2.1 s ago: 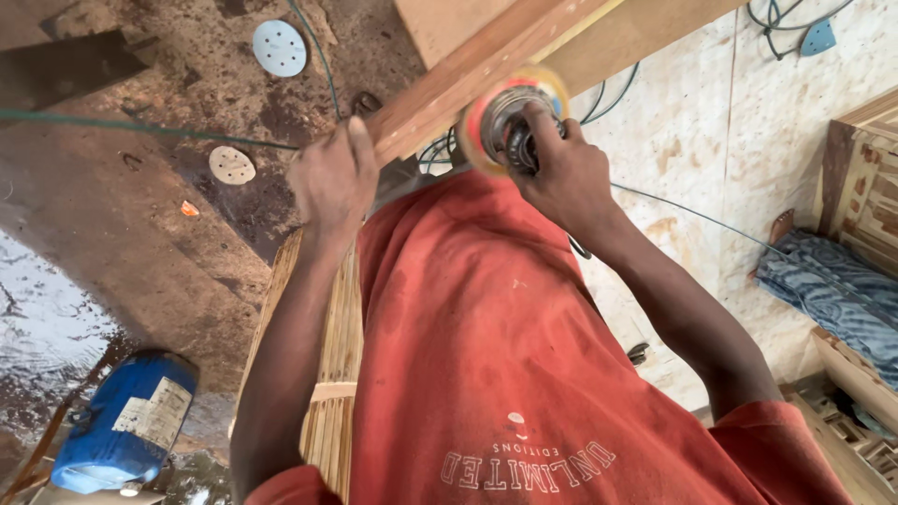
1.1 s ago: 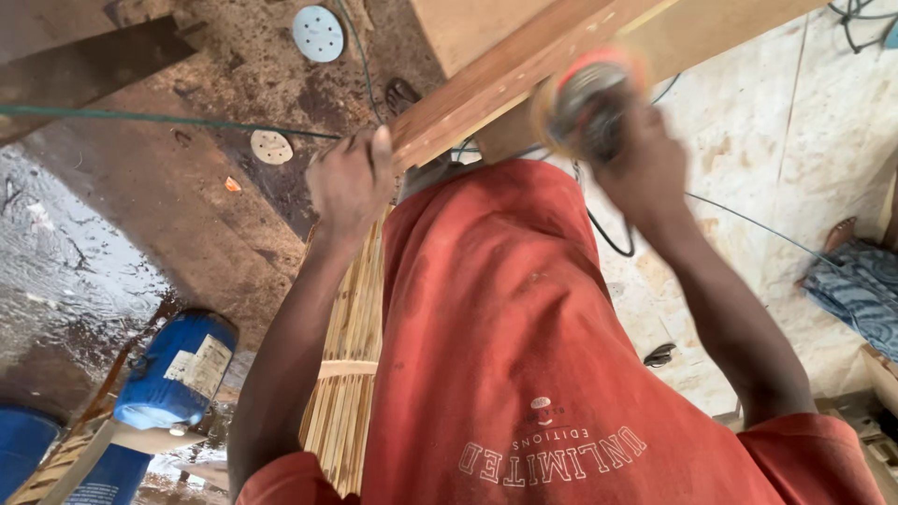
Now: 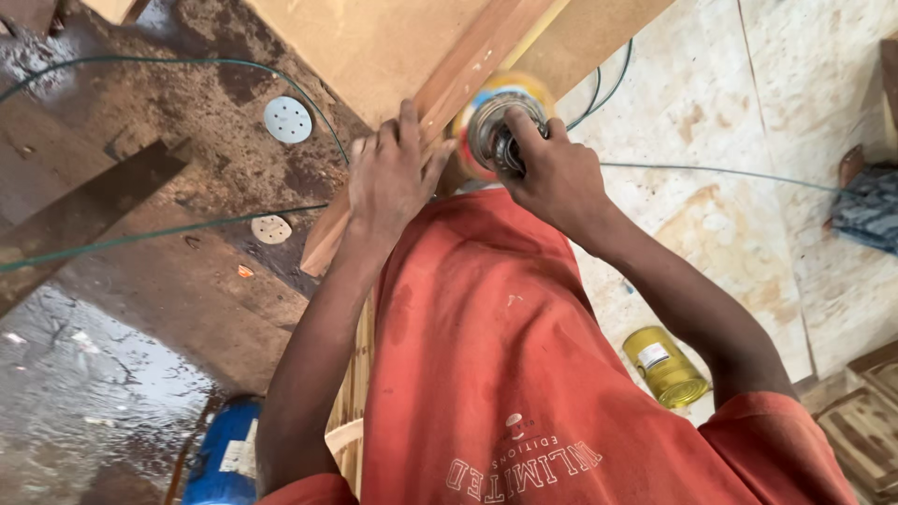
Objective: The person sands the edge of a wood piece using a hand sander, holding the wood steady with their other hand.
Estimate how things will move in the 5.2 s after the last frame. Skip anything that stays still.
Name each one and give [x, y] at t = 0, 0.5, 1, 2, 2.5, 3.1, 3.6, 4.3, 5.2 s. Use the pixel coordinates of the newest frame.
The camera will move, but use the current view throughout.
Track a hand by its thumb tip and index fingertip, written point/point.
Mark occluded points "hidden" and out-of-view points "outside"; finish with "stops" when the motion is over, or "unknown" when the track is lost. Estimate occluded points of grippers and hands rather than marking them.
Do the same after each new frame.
orbital hand sander with blue disc: [502, 129] outside outside outside [456, 130] [610, 107] [664, 123] [829, 92] [710, 19]
left hand: [447, 146]/[408, 101] [443, 157]/[404, 113] [441, 149]/[400, 113] [421, 136]/[380, 95] [419, 122]/[384, 72] [498, 100]/[499, 33] outside [523, 25]/outside [564, 34]/outside
right hand: [505, 172]/[515, 112] outside outside outside [454, 176]/[443, 126] [595, 138]/[642, 82] [665, 158]/[706, 103] [779, 76]/[775, 32] [780, 4]/outside

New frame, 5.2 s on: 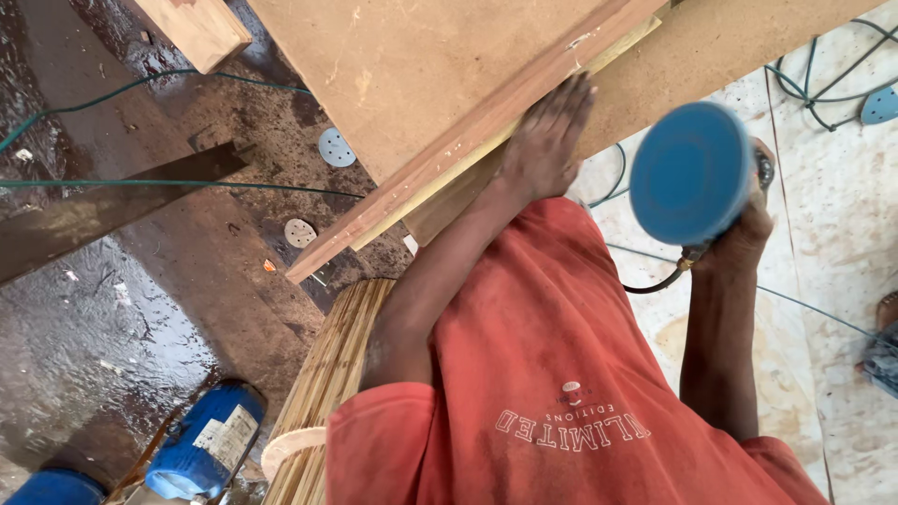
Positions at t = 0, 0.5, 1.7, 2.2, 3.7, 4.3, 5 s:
orbital hand sander with blue disc: [695, 177] [735, 167] [641, 142] [655, 164] [643, 94] [555, 74] [602, 144]
left hand: [577, 159]/[587, 83] [625, 100]/[661, 10] [495, 146]/[509, 71] [472, 155]/[491, 89] [479, 154]/[473, 120] [381, 158]/[373, 156] [393, 168]/[390, 163]
right hand: [752, 180]/[733, 161] [780, 186]/[752, 182] [682, 131]/[668, 124] [701, 153]/[685, 150] [657, 96]/[701, 70] [545, 121]/[547, 71] [592, 164]/[642, 138]

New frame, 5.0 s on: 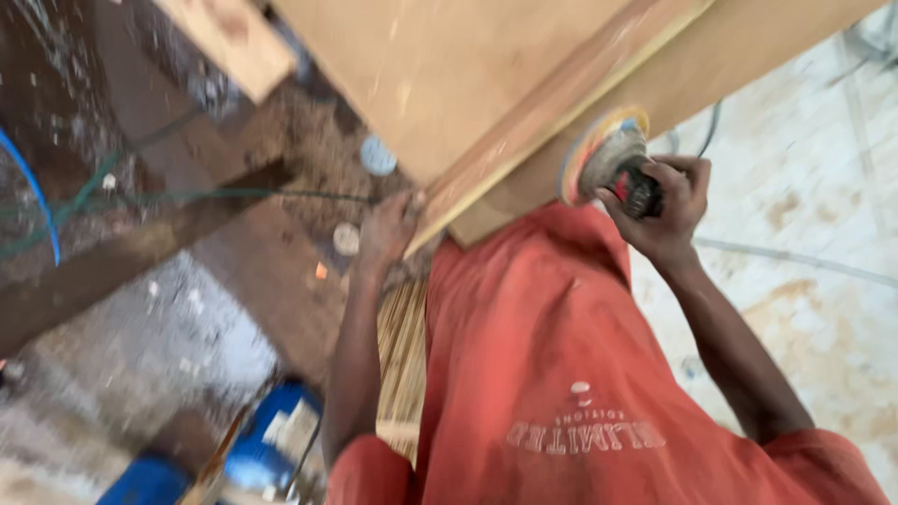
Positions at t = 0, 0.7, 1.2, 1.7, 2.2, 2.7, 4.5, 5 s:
orbital hand sander with blue disc: [613, 167] [489, 202] [559, 132] [536, 167] [646, 90] outside outside outside
left hand: [420, 196]/[417, 190] [435, 178]/[427, 176] [457, 216]/[432, 168] [457, 222]/[436, 170] [515, 195]/[480, 139] [657, 94]/[616, 26] outside unknown
right hand: [605, 184]/[650, 161] [501, 233]/[481, 234] [545, 153]/[580, 132] [531, 193]/[534, 177] [631, 110]/[671, 89] [774, 6]/outside outside outside

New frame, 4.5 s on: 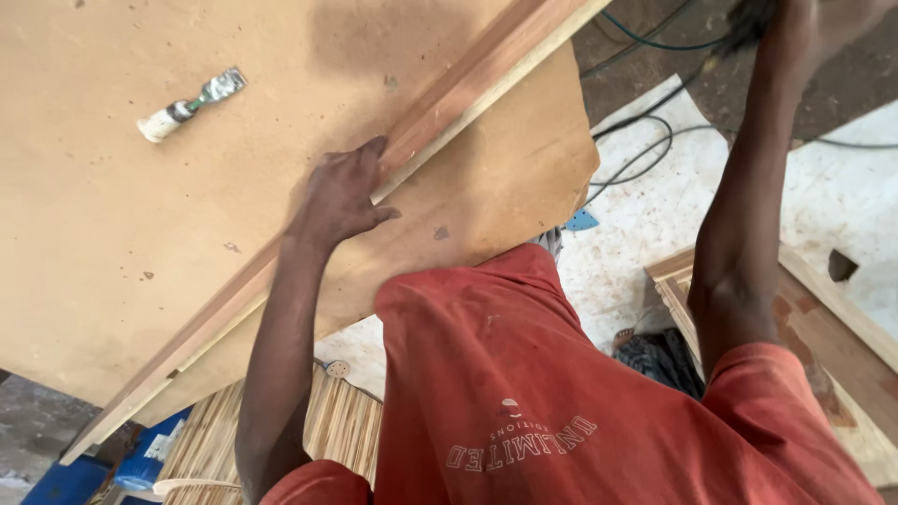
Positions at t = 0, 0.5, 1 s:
orbital hand sander with blue disc: [751, 17] [690, 167] [688, 151]
right hand: outside [718, 143]/[713, 128] [739, 133]/[732, 115]

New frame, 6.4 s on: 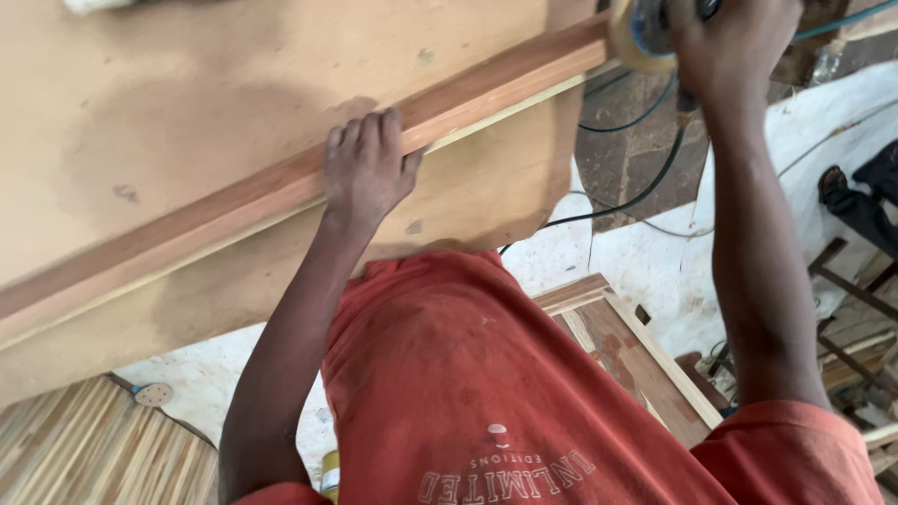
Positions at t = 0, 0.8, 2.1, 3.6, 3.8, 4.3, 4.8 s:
orbital hand sander with blue disc: hidden [453, 135] [444, 117] [391, 127] [423, 118] [489, 76] [599, 30]
left hand: [419, 155]/[388, 118] [498, 161]/[476, 106] [478, 138]/[474, 85] [407, 159]/[418, 140] [439, 155]/[450, 132] [499, 103]/[509, 86] [625, 43]/[638, 31]

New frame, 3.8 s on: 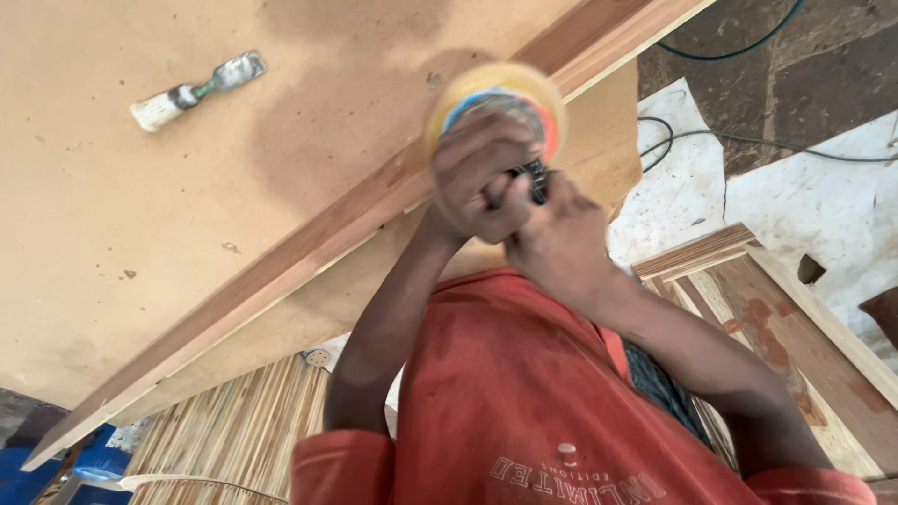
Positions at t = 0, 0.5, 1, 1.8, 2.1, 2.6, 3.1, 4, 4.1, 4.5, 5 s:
orbital hand sander with blue disc: [498, 132] [568, 62] outside outside outside outside outside [804, 114] [796, 131] [828, 138] [791, 135]
left hand: [519, 178]/[527, 150] [583, 99]/[594, 75] outside outside unknown
right hand: [513, 214]/[507, 182] [555, 158]/[560, 106] [661, 86]/[691, 17] [814, 12]/outside outside [661, 91]/[684, 13] outside [847, 130]/[829, 67] [853, 133]/[836, 66] [871, 148]/[869, 74] [815, 139]/[804, 67]

